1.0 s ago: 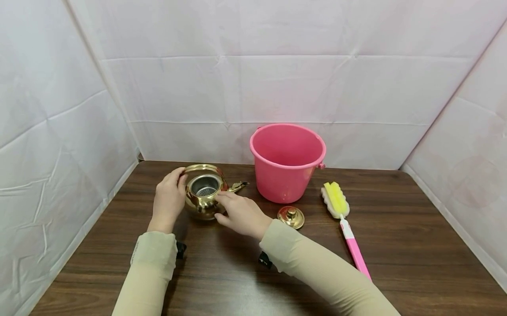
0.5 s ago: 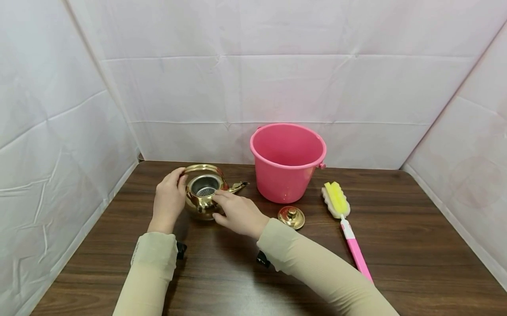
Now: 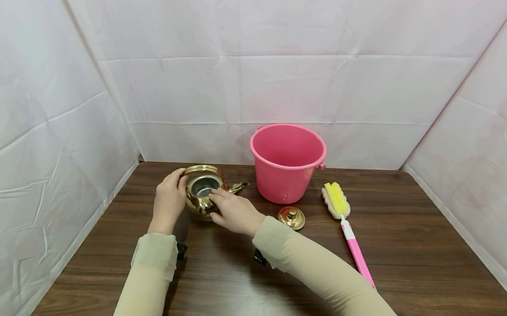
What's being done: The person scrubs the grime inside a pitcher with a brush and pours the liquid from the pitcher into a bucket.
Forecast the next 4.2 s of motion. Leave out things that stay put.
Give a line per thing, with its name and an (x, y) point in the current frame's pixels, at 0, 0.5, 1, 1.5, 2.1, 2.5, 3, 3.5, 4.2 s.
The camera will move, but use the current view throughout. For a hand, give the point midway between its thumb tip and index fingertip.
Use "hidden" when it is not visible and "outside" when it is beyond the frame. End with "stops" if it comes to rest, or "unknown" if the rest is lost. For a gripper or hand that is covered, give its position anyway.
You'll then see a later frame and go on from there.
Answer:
right hand: (214, 203) (212, 202) (209, 201) (209, 201) (208, 196) (208, 193) (209, 191) stops

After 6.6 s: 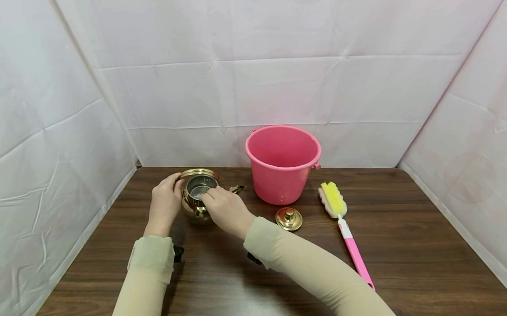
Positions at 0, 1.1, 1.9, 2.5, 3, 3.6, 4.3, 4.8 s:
round metal tea strainer: (201, 188) (205, 191) (208, 194) (209, 195) (211, 196) (216, 197) (223, 198) (226, 200)
right hand: (209, 197) (215, 202) (219, 206) (219, 206) (221, 207) (224, 208) (231, 210) (233, 211)

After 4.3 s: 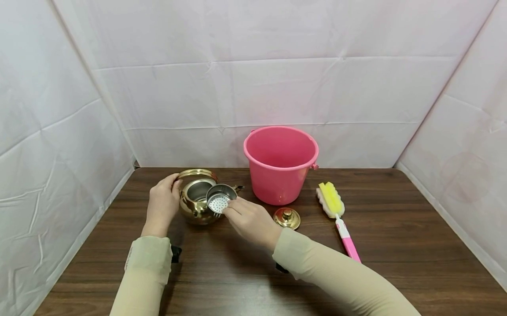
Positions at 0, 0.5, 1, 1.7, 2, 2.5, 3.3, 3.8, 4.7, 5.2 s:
round metal tea strainer: (221, 198) (224, 200) (226, 201) (230, 203) (232, 204) (235, 205) (239, 207) (241, 208) (247, 209) (249, 211)
right hand: (230, 210) (231, 211) (233, 212) (237, 214) (239, 216) unknown

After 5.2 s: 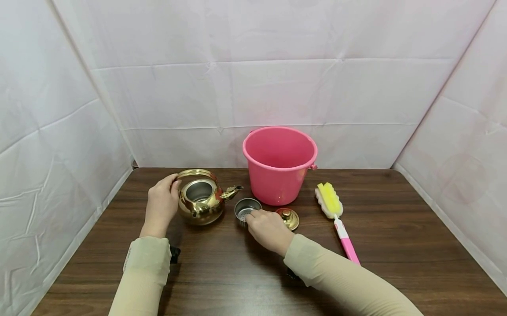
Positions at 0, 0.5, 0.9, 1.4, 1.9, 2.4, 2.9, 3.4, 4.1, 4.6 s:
right hand: (254, 220) (256, 220) (257, 221) (254, 224) (251, 220) (254, 218) (258, 218) (262, 217) (268, 216) (272, 217)

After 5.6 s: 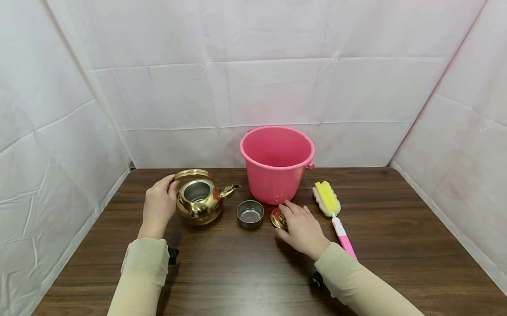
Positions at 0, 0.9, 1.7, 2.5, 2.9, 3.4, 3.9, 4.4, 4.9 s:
right hand: (279, 215) (291, 215) (306, 216) (317, 218) (326, 221) (332, 229) (337, 235) (342, 229) (343, 225)

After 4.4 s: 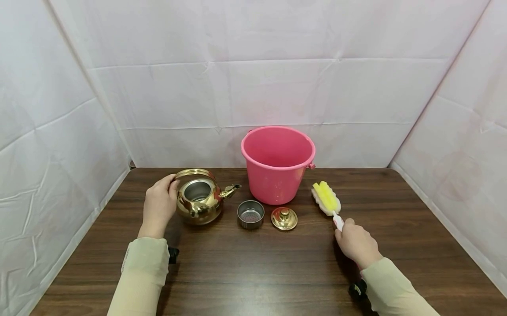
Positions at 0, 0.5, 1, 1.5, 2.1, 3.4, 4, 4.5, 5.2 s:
yellow sponge brush with pink handle: (340, 225) (340, 221) (342, 216) (344, 211) (352, 205) (346, 195) (335, 196) (318, 198) hidden
right hand: (343, 230) (343, 226) (345, 221) (346, 213) (352, 207) (349, 197) (336, 199) (321, 202) unknown

